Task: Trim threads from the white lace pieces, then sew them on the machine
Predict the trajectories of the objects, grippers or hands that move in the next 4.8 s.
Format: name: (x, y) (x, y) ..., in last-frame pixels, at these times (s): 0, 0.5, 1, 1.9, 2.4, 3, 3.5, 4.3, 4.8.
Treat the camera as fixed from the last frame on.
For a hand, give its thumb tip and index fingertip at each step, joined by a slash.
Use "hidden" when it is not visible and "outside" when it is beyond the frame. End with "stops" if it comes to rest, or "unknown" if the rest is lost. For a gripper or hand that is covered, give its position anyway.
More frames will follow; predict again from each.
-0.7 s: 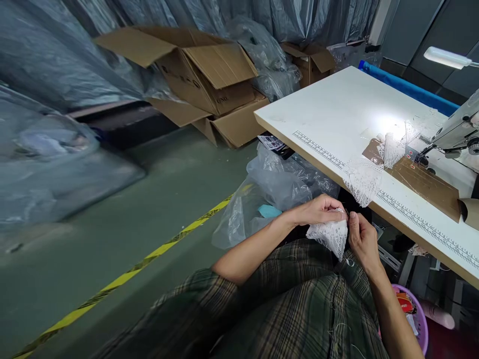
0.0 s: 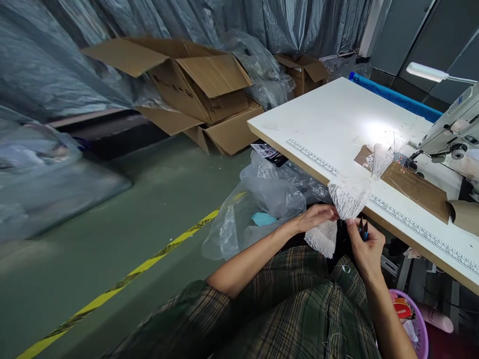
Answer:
blue-handled thread snips: (363, 229) (344, 235) (346, 226) (344, 232) (365, 225) (336, 283) (342, 224) (343, 237) (364, 239)
white lace piece: (349, 195) (322, 244) (322, 243) (324, 245) (324, 239) hidden hidden hidden hidden
white lace piece: (379, 161) (379, 161) (379, 161) (379, 161) (356, 191) (317, 257) (319, 248) (319, 248) hidden
white lace piece: hidden (381, 162) (381, 162) (381, 162) (381, 162) (381, 162) (381, 162) (381, 162) (345, 214)
left hand: (335, 213)/(342, 217) (340, 233)/(341, 227) (340, 231)/(338, 231) (342, 235)/(336, 236) (333, 227)/(336, 221) (339, 234)/(345, 222) (339, 234)/(336, 232) (341, 230)/(336, 225) (339, 246)/(327, 252)
right hand: (348, 219)/(343, 227) (346, 240)/(335, 245) (347, 222)/(339, 234) (345, 229)/(338, 243) (354, 217)/(350, 212) (319, 282)/(315, 284) (343, 222)/(337, 235) (335, 237)/(337, 243) (349, 230)/(353, 234)

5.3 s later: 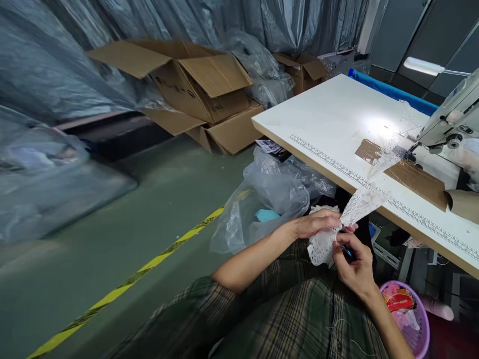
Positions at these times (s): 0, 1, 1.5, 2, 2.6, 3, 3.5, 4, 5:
blue-handled thread snips: (347, 250) (339, 226) (348, 236) (365, 223) (353, 228) (346, 217) (345, 221) (367, 234) (354, 230)
white lace piece: (323, 244) (321, 237) (323, 232) hidden hidden hidden hidden hidden hidden
white lace piece: (363, 202) (363, 202) (363, 202) (359, 215) (328, 236) (327, 235) (326, 234) (322, 238) hidden
white lace piece: (384, 163) (384, 163) (384, 163) (384, 163) (384, 163) (384, 163) (384, 163) (367, 192) (327, 239)
left hand: (343, 224)/(348, 232) (339, 229)/(334, 231) (338, 219)/(337, 202) (348, 235)/(343, 236) (348, 227)/(344, 223) (347, 222)/(340, 226) (347, 224)/(335, 228) (354, 207)/(349, 203) (348, 233)/(344, 228)
right hand: (334, 245)/(330, 247) (340, 224)/(341, 240) (336, 232)/(342, 232) (353, 216)/(358, 220) (352, 231)/(343, 239) (348, 214)/(342, 228) (346, 219)/(343, 233) (354, 229)/(356, 235) (358, 228)/(345, 242)

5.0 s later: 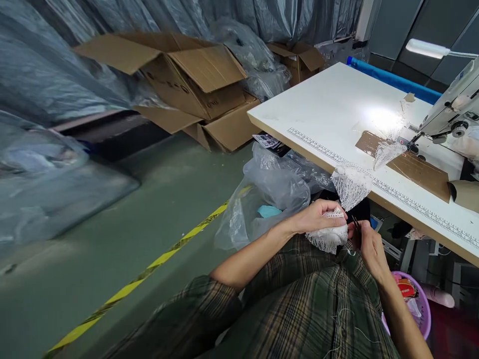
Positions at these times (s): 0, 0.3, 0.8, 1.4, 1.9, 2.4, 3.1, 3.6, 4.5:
blue-handled thread snips: (356, 223) (348, 216) (348, 217) (361, 222) (356, 222) (354, 214) (344, 209) (347, 227) (353, 242)
white lace piece: (352, 186) (352, 186) (352, 186) (352, 186) (345, 191) (326, 230) (323, 228) (323, 234) hidden
white lace piece: (389, 153) (389, 153) (389, 153) (389, 153) (389, 153) (389, 153) (389, 153) (389, 153) (331, 237)
left hand: (350, 227)/(345, 222) (347, 216)/(342, 220) (346, 214)/(341, 219) (336, 219)/(337, 219) (330, 205)/(346, 206) (344, 215)/(344, 210) (345, 210)/(338, 212) (341, 215)/(338, 210) (345, 196)/(353, 209)
right hand: (360, 221)/(347, 235) (349, 212)/(349, 231) (348, 212)/(345, 230) (349, 218)/(350, 224) (341, 213)/(340, 226) (357, 215)/(344, 222) (345, 206)/(343, 223) (334, 227)/(340, 233) (337, 239)/(334, 245)

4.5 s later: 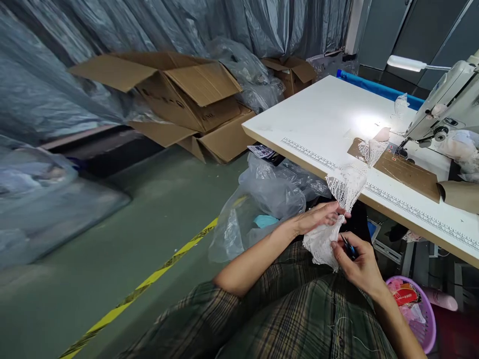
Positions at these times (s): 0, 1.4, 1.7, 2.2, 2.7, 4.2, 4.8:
blue-handled thread snips: (348, 246) (341, 219) (356, 229) (348, 241) (350, 213) (368, 229) (357, 244)
white lace piece: (347, 182) (347, 182) (347, 182) (335, 205) (320, 235) (321, 240) hidden
white lace piece: (372, 152) (372, 152) (372, 152) (372, 152) (372, 152) (358, 179) (333, 242)
tan paper piece: (382, 135) (382, 135) (382, 135) (382, 135) (382, 135) (382, 135) (349, 201)
left hand: (338, 201)/(348, 214) (339, 220)/(334, 224) (332, 232)/(331, 214) (317, 197)/(344, 206) (340, 216)/(341, 214) (353, 201)/(344, 203) (343, 219)/(343, 217)
right hand: (332, 244)/(330, 251) (338, 223)/(334, 234) (341, 222)/(346, 220) (330, 235)/(331, 247) (355, 211)/(341, 221) (354, 223)/(358, 232) (342, 237)/(337, 239)

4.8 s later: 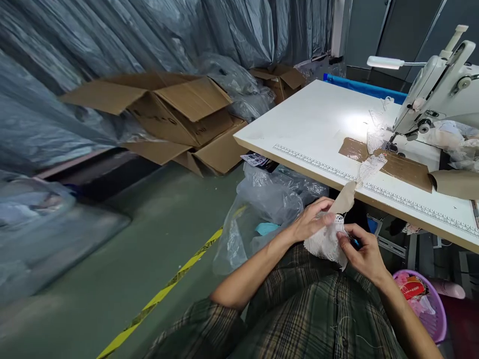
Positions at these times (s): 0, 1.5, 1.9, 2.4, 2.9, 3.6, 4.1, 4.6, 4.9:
blue-handled thread snips: (354, 240) (341, 233) (368, 216) (330, 220) (340, 221) (426, 209) (356, 227) (399, 230) (386, 231)
white lace piece: (328, 240) (317, 239) (321, 242) stops
tan paper piece: (344, 199) (349, 194) (343, 191) (315, 231) (315, 227) (399, 185) stops
white lace piece: (370, 167) (370, 167) (370, 167) (370, 167) (370, 167) (346, 190) (338, 222) (373, 227) (363, 220)
left hand: (338, 218)/(340, 216) (331, 224)/(329, 226) (351, 189)/(343, 186) (324, 223)/(326, 224) (324, 217)/(325, 218) (330, 195)/(327, 198) (336, 241)/(338, 232) (379, 250)/(389, 219) (377, 231)/(372, 209)
right hand: (339, 235)/(335, 238) (327, 237)/(337, 240) (356, 209)/(358, 212) (334, 220)/(329, 233) (327, 224)/(329, 228) (409, 197)/(413, 202) (335, 228)/(346, 242) (379, 224)/(382, 241) (381, 219)/(369, 233)

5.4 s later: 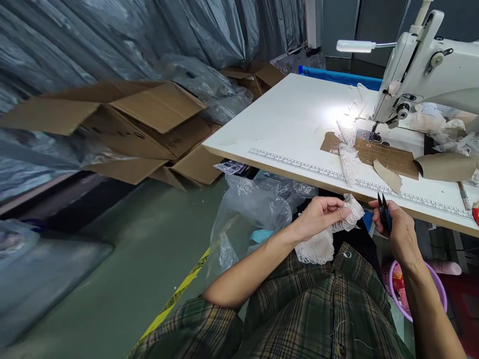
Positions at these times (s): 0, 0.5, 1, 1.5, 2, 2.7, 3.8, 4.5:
blue-handled thread snips: (384, 214) (350, 208) (346, 209) (352, 206) (354, 223) (328, 216) (349, 209) (336, 267)
white lace piece: (349, 212) (340, 215) (339, 214) (341, 211) (334, 227) (310, 244) (317, 238) hidden
white lace piece: (349, 164) (349, 164) (349, 164) (349, 164) (349, 164) (349, 164) (349, 164) (301, 248)
left hand: (357, 213)/(352, 215) (350, 210)/(341, 218) (347, 211)/(341, 218) (343, 209)/(341, 216) (333, 209)/(337, 200) (326, 223)/(326, 227) (320, 234)/(322, 219) (319, 225)/(327, 220)
right hand: (388, 200)/(368, 206) (352, 206)/(356, 225) (347, 210)/(346, 220) (358, 202)/(350, 216) (336, 225)/(336, 229) (328, 212)/(333, 231) (335, 204)/(336, 203) (324, 268)/(321, 270)

